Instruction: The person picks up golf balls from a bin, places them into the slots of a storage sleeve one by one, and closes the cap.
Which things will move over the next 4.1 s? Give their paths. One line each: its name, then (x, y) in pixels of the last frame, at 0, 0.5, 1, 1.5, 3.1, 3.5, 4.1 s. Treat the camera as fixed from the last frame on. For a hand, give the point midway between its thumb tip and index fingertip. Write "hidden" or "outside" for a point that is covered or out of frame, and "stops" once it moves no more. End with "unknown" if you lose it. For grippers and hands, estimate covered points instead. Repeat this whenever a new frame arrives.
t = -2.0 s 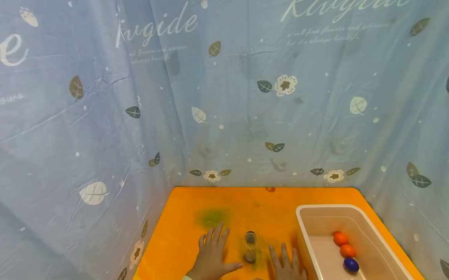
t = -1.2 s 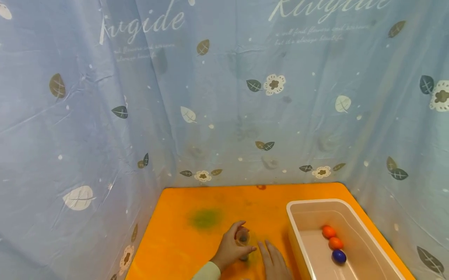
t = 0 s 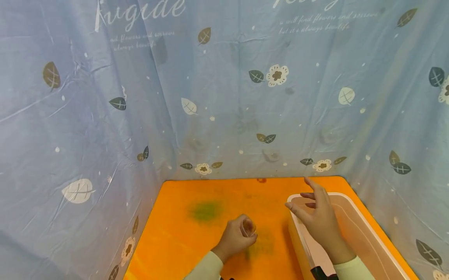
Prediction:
orange golf ball: (328, 226) (328, 226) hidden hidden hidden hidden (300, 193)
right hand: (299, 191) (320, 191) (320, 207) (317, 217) unknown

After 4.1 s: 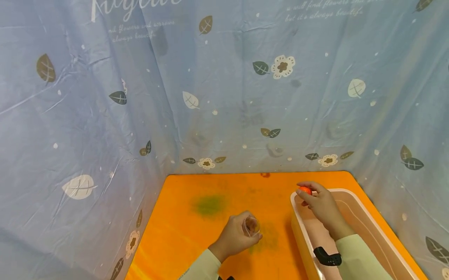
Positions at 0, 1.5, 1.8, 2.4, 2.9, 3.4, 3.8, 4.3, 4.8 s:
orange golf ball: (305, 191) (254, 222) (248, 228) hidden hidden hidden hidden hidden hidden
right hand: (299, 189) (252, 224) (252, 221) (253, 219) (268, 207) (301, 192) (326, 189) (329, 193) (325, 203)

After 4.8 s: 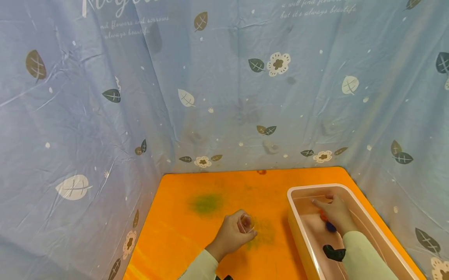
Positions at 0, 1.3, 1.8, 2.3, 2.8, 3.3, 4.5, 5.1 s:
orange golf ball: (324, 215) hidden hidden (317, 213) (318, 206) (317, 191) (279, 204) (253, 224)

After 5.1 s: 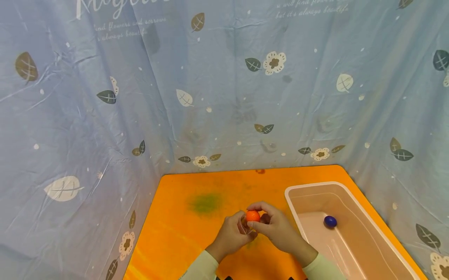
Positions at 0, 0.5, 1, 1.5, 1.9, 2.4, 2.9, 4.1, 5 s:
orange golf ball: (253, 217) (250, 221) (251, 222) (244, 231) stops
right hand: (251, 219) (249, 224) (249, 224) (250, 224) (253, 219) (272, 202) (296, 189) (321, 202) (319, 218)

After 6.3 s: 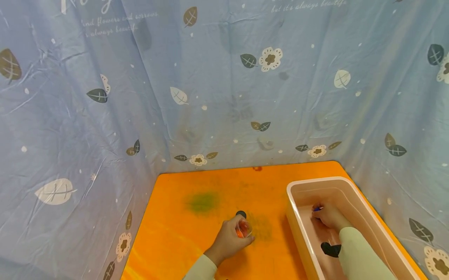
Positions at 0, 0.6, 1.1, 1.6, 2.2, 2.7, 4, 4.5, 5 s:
clear plastic storage sleeve: (243, 229) (242, 230) (241, 231) (241, 231) (242, 231) (242, 230) (227, 231) (216, 232) (219, 233)
blue golf ball: (318, 209) (318, 197) (310, 187) (303, 188) (275, 199) (255, 216) (227, 229) (216, 230) (219, 231)
left hand: (253, 235) (252, 236) (251, 237) (251, 237) (252, 235) (253, 235) (238, 235) (227, 235) (230, 235)
right hand: (316, 214) (314, 199) (308, 185) (301, 187) (272, 199) (252, 217) (245, 228) (240, 229) (243, 214)

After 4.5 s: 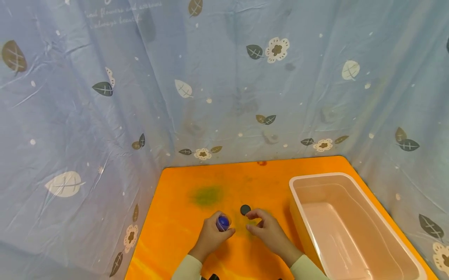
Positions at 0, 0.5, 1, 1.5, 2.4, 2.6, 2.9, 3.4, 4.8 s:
clear plastic storage sleeve: (223, 225) (226, 225) (226, 225) (226, 226) (226, 226) (226, 226) (227, 227) (230, 226) (236, 229)
blue golf ball: (223, 222) (226, 223) (226, 223) (226, 224) (226, 225) (226, 224) (227, 225) (230, 224) (234, 227)
black round sleeve cap: (245, 210) (245, 210) (245, 208) (245, 209) (248, 211) (250, 212) (253, 209) (257, 206) (241, 223)
left hand: (233, 227) (236, 228) (236, 227) (236, 229) (237, 229) (236, 229) (238, 229) (241, 229) (248, 230)
right hand: (247, 222) (249, 208) (245, 208) (244, 209) (245, 212) (247, 212) (250, 209) (255, 207) (240, 224)

